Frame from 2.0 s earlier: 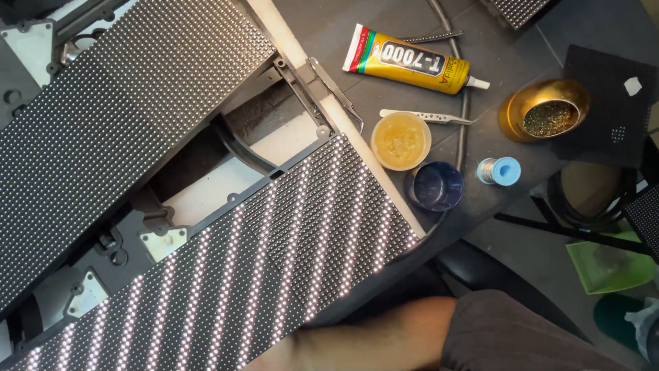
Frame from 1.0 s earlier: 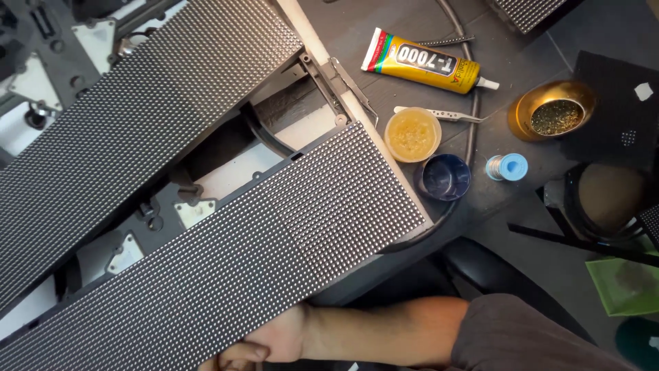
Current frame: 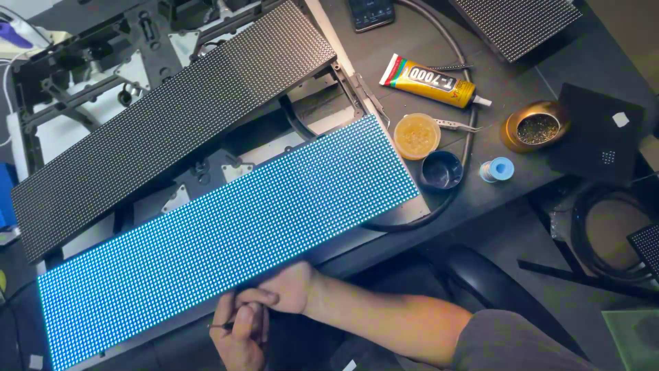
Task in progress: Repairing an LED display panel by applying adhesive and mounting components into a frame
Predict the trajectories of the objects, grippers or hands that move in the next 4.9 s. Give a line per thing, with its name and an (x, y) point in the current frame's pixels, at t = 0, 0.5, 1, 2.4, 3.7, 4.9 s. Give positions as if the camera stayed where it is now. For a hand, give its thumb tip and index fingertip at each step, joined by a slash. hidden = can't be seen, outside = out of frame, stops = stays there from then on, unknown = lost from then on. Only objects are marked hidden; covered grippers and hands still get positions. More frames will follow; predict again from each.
silver tweezers: (451, 125) (451, 125) (451, 125) (451, 125) (527, 131) (342, 137)
left hand: (249, 306)/(247, 313) (249, 310)/(251, 320) (250, 311)/(255, 293) (243, 322)/(245, 286) (324, 119)/(332, 128) (365, 112)/(359, 110)
right hand: (260, 227)/(228, 253) (260, 245)/(244, 262) (262, 240)/(245, 264) (364, 307)/(330, 301) (545, 153)/(539, 146) (407, 251)/(431, 214)

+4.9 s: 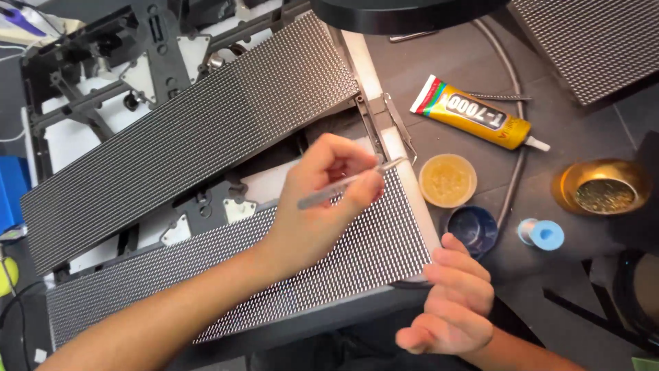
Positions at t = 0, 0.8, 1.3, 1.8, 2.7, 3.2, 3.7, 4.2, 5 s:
silver tweezers: (350, 183) (339, 156) (336, 166) (334, 169) (333, 171) (330, 167) (335, 168) (344, 165) (353, 166)
left hand: (375, 177)/(370, 167) (373, 150)/(373, 140) (370, 148)/(367, 146) (367, 150)/(364, 146) (369, 151)/(366, 147) (368, 147)/(365, 143) (373, 148)/(369, 142) (378, 145)/(378, 137) (388, 147)/(390, 141)
right hand: (408, 345)/(445, 304) (432, 260)/(418, 247) (407, 245)/(402, 222) (408, 245)/(402, 234) (409, 245)/(402, 236) (409, 245)/(402, 236) (408, 249)/(402, 240) (403, 248)/(399, 235) (404, 255)/(401, 237)

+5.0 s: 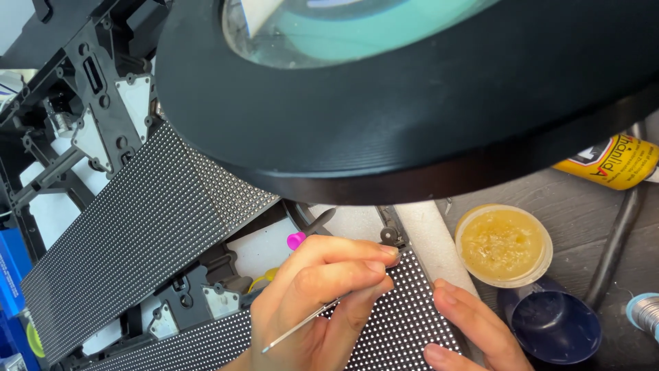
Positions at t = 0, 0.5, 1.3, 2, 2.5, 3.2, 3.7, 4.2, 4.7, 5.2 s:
silver tweezers: (324, 309) (326, 307) (325, 302) (325, 299) (323, 297) (326, 300) (324, 297) (320, 294) stops
right hand: outside/(426, 351) outside/(432, 333) outside/(429, 342) (433, 370)/(434, 328) (434, 368)/(441, 310) (435, 370)/(441, 306) (436, 370)/(441, 312) (437, 369)/(443, 306) stops

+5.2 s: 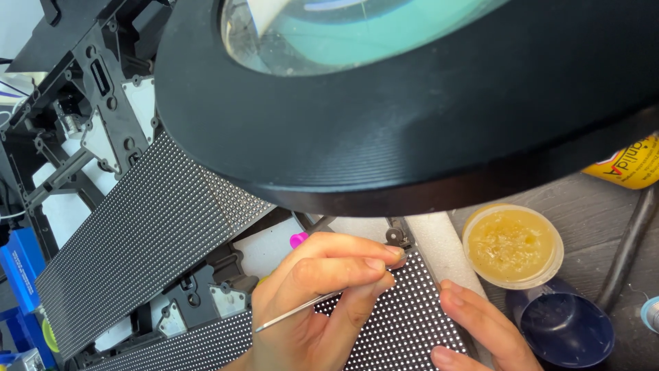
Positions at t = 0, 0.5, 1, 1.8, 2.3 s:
silver tweezers: (321, 299) (321, 305) (328, 313) stops
left hand: (380, 279)/(377, 270) (379, 281)/(381, 273) (386, 283)/(389, 280) stops
right hand: outside/(446, 308) outside/(448, 306) outside/(446, 308) outside/(432, 350) (440, 370)/(433, 343)

